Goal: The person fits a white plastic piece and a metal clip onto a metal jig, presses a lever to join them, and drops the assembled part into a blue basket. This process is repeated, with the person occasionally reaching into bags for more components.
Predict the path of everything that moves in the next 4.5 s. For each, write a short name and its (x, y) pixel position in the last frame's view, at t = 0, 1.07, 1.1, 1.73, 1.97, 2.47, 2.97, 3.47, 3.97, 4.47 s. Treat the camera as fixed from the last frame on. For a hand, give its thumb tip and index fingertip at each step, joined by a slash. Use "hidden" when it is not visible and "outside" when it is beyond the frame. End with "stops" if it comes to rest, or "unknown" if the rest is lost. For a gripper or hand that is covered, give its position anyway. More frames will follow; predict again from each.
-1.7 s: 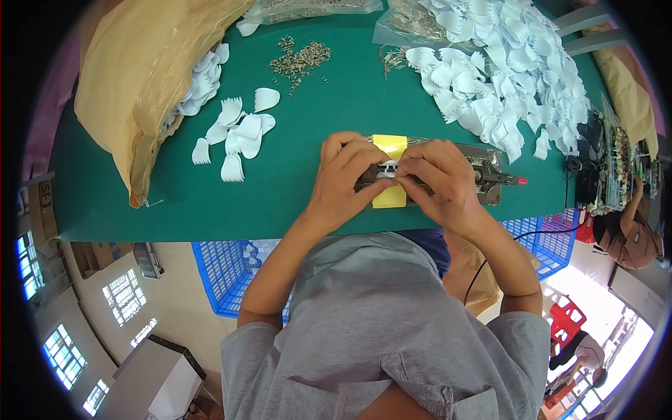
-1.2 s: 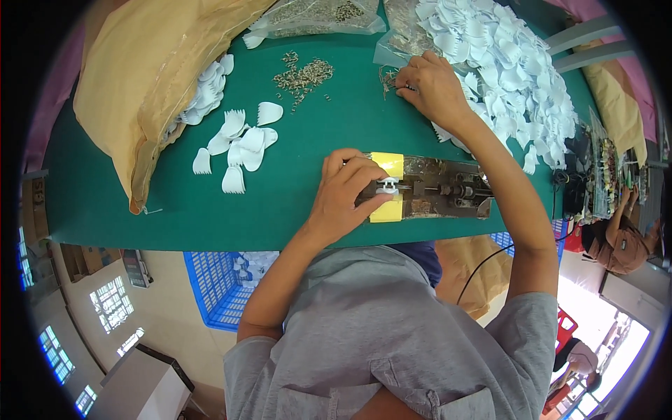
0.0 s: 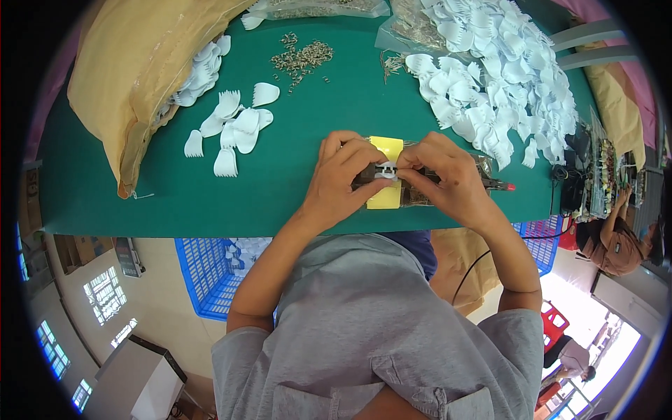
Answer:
right hand: (403, 176)/(404, 163) (333, 78)/(330, 72) (336, 80)/(333, 74) (398, 171)/(395, 165) (395, 175)/(397, 165) (396, 168)/(394, 149) (536, 169)/(523, 181) (559, 167)/(537, 181) (556, 165)/(541, 190) (558, 161)/(543, 184)

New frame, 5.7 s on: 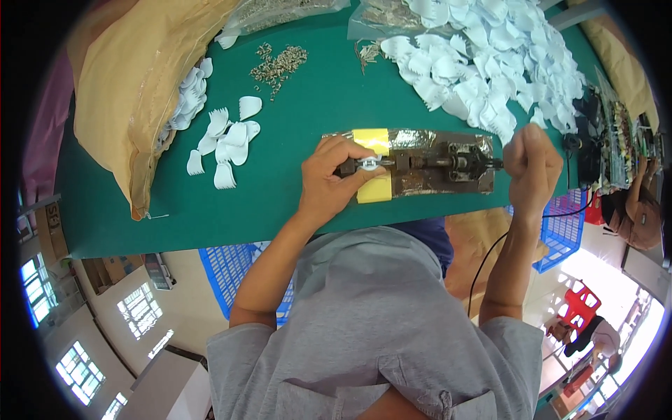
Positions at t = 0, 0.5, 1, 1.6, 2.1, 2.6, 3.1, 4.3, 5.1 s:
white plastic claw clip: (369, 164) (368, 181) hidden hidden hidden hidden hidden hidden hidden
white plastic clip half: (236, 132) (236, 132) (257, 131) (290, 130) (380, 190) (379, 178) (377, 166) stops
left hand: (374, 170)/(369, 158) (383, 188)/(368, 172) (259, 153)/(253, 130) (278, 139)/(271, 122) (371, 195)/(372, 187) (365, 188)/(372, 171) (372, 173)/(371, 163) (371, 172)/(367, 156) (374, 176)/(356, 133)
right hand: (529, 125)/(521, 161) (542, 141)/(540, 153) (447, 83)/(445, 79) (366, 74)/(373, 73) (362, 68)/(371, 69) (398, 158)/(398, 150) (405, 148)/(401, 142) (381, 151)/(374, 139) (378, 154)/(382, 148)

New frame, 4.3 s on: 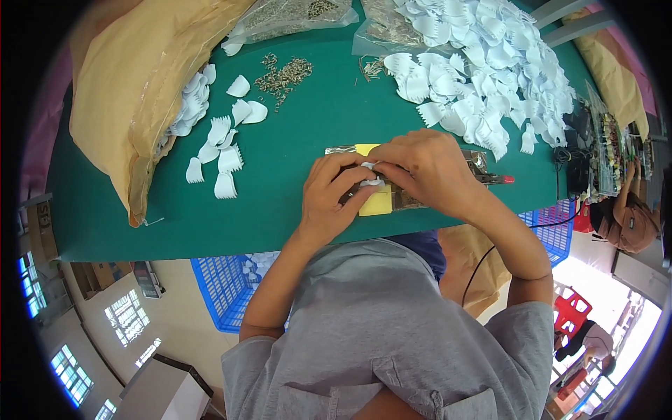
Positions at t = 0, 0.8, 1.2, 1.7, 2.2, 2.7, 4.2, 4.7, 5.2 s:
left hand: (368, 189)/(367, 173) (371, 192)/(356, 151) (368, 190)/(354, 148) (380, 192)/(369, 155) (380, 190)/(370, 155) (381, 189)/(373, 155) (375, 187)/(365, 169) stops
right hand: (380, 169)/(374, 156) (377, 171)/(381, 165) (374, 168)/(381, 163) (319, 71)/(291, 62) (351, 96)/(338, 88) (367, 86)/(370, 91) (377, 174)/(380, 170) (372, 177)/(378, 153) (479, 154)/(491, 138)

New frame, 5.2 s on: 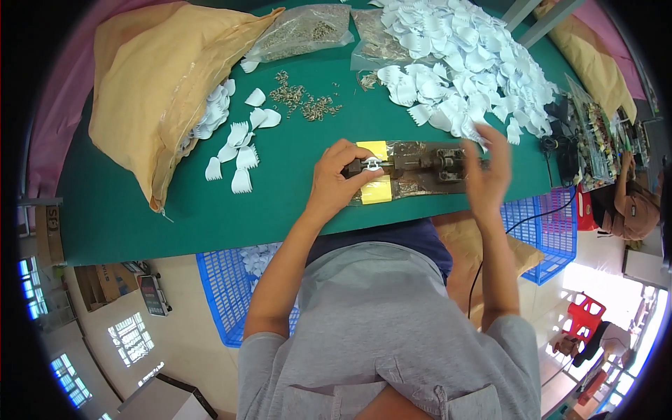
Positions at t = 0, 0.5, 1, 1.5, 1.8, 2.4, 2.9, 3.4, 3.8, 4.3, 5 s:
metal lever press jig: (410, 168) (414, 170) (402, 182) (405, 168) stops
white plastic clip half: (271, 118) (271, 118) (271, 118) (271, 118) (303, 139) (374, 191) (382, 185) (378, 176) (376, 177) (377, 176) (381, 177)
white plastic clip half: hidden hidden hidden hidden hidden (392, 74) (379, 123) (372, 162) (372, 165) (376, 165) (380, 167)
left hand: (374, 174)/(368, 162) (375, 174)/(366, 164) (372, 179)/(362, 168) (271, 150)/(274, 130) (273, 120)/(284, 111) (368, 196)/(373, 188) (374, 192)/(378, 185) (367, 183)/(370, 170) (369, 185)/(365, 144) (377, 185)/(368, 143) (378, 184)/(375, 165)
right hand: (466, 142)/(475, 127) (516, 136)/(499, 146) (515, 154)/(501, 155) (402, 99)/(402, 97) (365, 106)/(367, 103) (389, 77)/(389, 68) (391, 114)/(385, 115) (377, 164)/(376, 158) (385, 163)/(379, 154) (386, 175)/(385, 162) (366, 120)/(362, 113)

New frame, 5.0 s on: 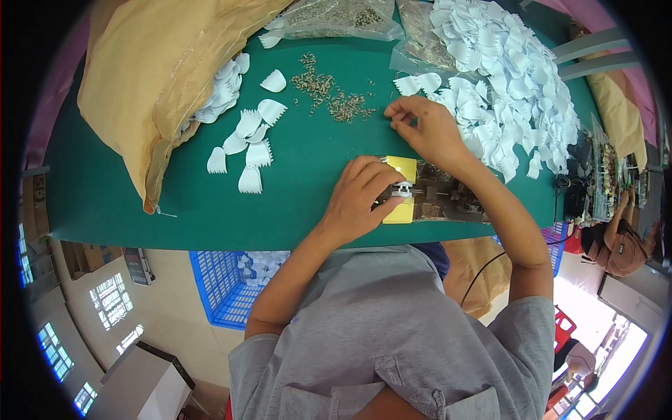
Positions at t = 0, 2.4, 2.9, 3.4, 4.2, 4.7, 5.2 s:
right hand: (393, 127)/(389, 117) (377, 106)/(379, 97) (410, 185)/(409, 181) (408, 191)/(407, 188) (408, 189)/(408, 187) (405, 189)/(412, 175) (518, 181)/(518, 176)

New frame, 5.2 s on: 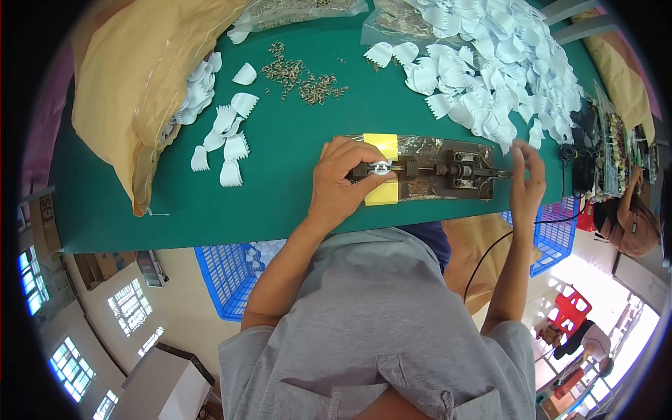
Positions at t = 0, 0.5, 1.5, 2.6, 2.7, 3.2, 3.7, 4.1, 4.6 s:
white plastic clip half: (230, 174) (230, 174) (230, 174) (230, 174) (230, 174) (240, 183) (231, 191) (388, 191) (383, 171)
white plastic clip half: (378, 55) (378, 55) (378, 55) (378, 55) (378, 55) (378, 55) (378, 55) (378, 55) (379, 76)
left hand: (384, 175)/(379, 164) (377, 172)/(372, 163) (254, 244)/(221, 221) (357, 204)/(343, 132) (303, 180)/(277, 145) (243, 180)/(231, 178) (235, 192)/(226, 189) (383, 194)/(390, 186) (380, 175)/(360, 140)
right hand: (517, 150)/(517, 145) (495, 145)/(488, 143) (473, 188)/(487, 155) (486, 185)/(499, 144) (488, 187)/(502, 148) (420, 171)/(415, 150) (413, 66)/(407, 55) (378, 62)/(381, 56) (385, 76)/(384, 63)

